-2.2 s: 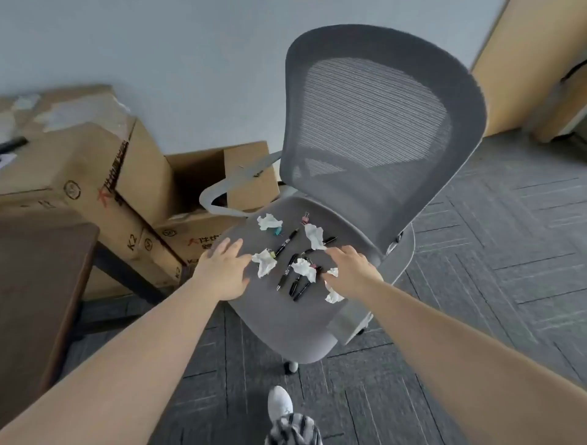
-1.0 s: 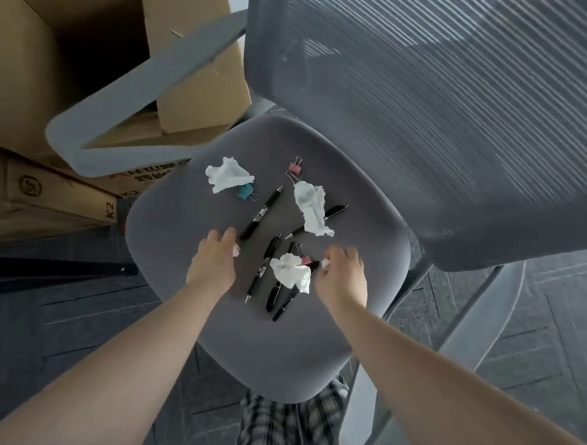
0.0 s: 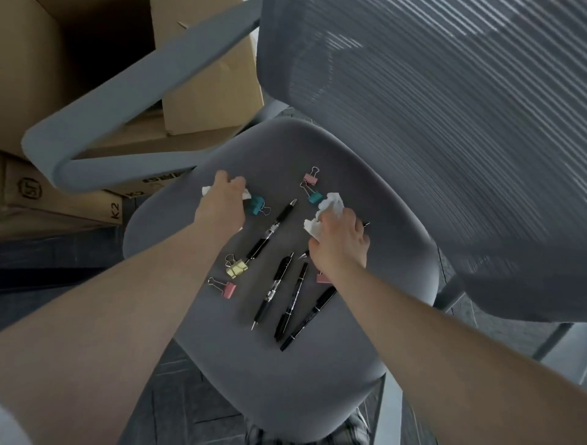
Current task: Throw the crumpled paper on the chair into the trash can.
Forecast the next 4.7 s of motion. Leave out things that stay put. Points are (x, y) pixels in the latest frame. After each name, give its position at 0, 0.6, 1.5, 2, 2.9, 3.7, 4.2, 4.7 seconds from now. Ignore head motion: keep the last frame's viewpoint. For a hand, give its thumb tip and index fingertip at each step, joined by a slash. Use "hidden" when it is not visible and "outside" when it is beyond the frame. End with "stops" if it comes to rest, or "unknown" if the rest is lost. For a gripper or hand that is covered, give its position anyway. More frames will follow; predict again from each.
crumpled white paper: (226, 193) (216, 246) outside outside outside outside hidden hidden
crumpled white paper: (330, 206) (282, 220) outside outside outside outside outside outside
left hand: (232, 201)/(237, 187) (208, 244)/(207, 242) outside outside outside outside outside outside
right hand: (317, 233)/(324, 215) (301, 239)/(288, 219) outside outside outside outside outside outside

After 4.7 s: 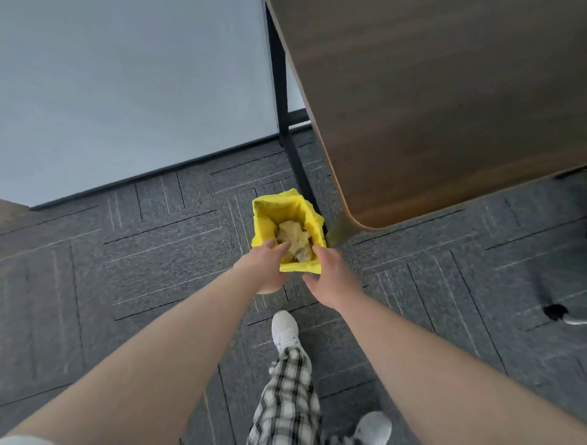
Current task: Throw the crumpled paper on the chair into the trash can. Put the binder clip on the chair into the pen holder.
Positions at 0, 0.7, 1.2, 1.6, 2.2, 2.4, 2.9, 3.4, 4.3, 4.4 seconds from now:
left hand: (287, 273)/(289, 240) outside outside outside outside outside outside outside outside outside
right hand: (304, 272)/(314, 246) outside outside outside outside outside outside outside outside outside

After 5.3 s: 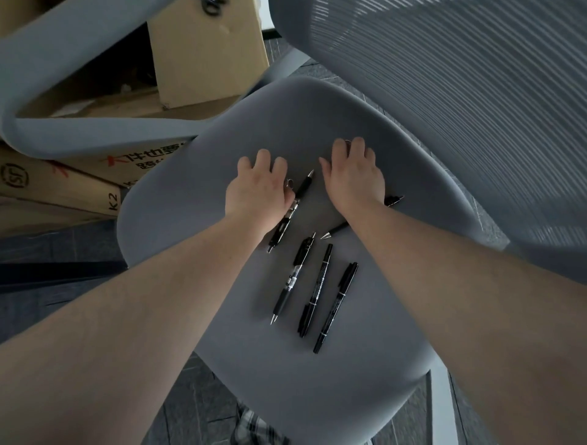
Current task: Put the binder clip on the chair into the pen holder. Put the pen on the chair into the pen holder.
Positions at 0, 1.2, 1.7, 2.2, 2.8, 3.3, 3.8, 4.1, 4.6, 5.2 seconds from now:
left hand: (284, 184)/(272, 168) (218, 210)/(214, 202) outside unknown
right hand: (324, 166)/(342, 152) (307, 173)/(316, 172) outside unknown

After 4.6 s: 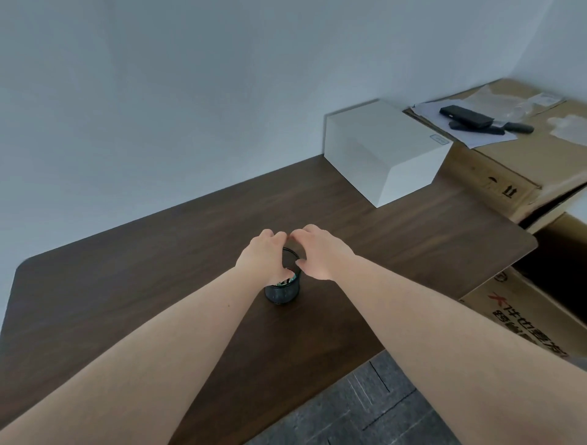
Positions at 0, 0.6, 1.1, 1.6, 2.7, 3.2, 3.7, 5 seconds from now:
black click pen: outside outside outside outside outside outside outside (350, 221)
black click pen: outside outside outside outside outside outside outside (381, 240)
black marker pen: outside outside outside outside outside outside outside (385, 242)
left hand: (292, 271)/(284, 243) (434, 291)/(432, 244) outside outside outside outside outside (353, 227)/(350, 234)
right hand: (298, 258)/(293, 237) (456, 289)/(455, 245) outside outside outside outside outside (381, 247)/(387, 254)

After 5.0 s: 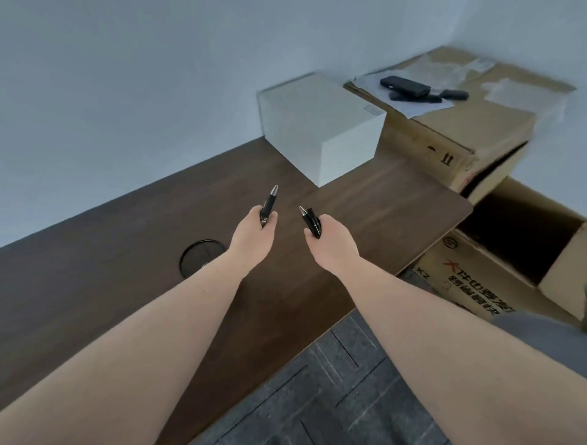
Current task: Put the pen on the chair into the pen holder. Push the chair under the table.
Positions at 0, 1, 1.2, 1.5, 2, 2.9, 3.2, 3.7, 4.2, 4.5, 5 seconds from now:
black click pen: (270, 204) (179, 217) (176, 216) (178, 225) hidden hidden hidden hidden hidden hidden hidden
black click pen: (308, 220) (196, 197) (190, 189) (195, 207) hidden hidden hidden hidden hidden hidden hidden
black marker pen: (315, 222) (206, 199) (200, 190) (205, 210) hidden hidden hidden hidden hidden hidden hidden
gray mesh office chair: (546, 335) (546, 335) (546, 335) (546, 335) (546, 335) (546, 335) (546, 335) (546, 335) (546, 335) (546, 335) outside
left hand: (273, 209)/(272, 218) (188, 221)/(191, 228) (185, 220)/(188, 225) (183, 224)/(185, 228) (191, 231)/(177, 197) (394, 272)/(387, 220) outside outside outside outside outside
right hand: (308, 228)/(315, 234) (181, 199)/(192, 213) (176, 191)/(189, 205) (179, 210)/(191, 221) (186, 215)/(205, 190) (428, 284)/(453, 254) outside outside outside outside outside

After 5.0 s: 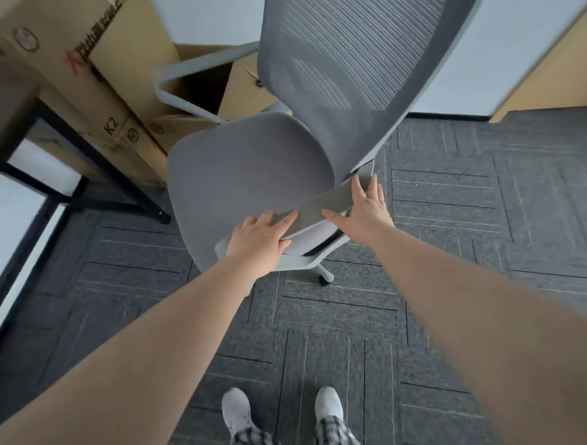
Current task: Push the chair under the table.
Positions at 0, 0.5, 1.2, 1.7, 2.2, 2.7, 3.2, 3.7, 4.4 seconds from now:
gray mesh office chair: (257, 179) (254, 184) (212, 272) (171, 362) (119, 411) outside outside outside outside
left hand: (290, 235)/(294, 205) (256, 251)/(271, 220) (175, 399)/(201, 366) outside outside outside outside outside outside
right hand: (323, 209)/(358, 172) (299, 233)/(342, 199) (229, 398)/(294, 358) outside outside outside outside outside outside

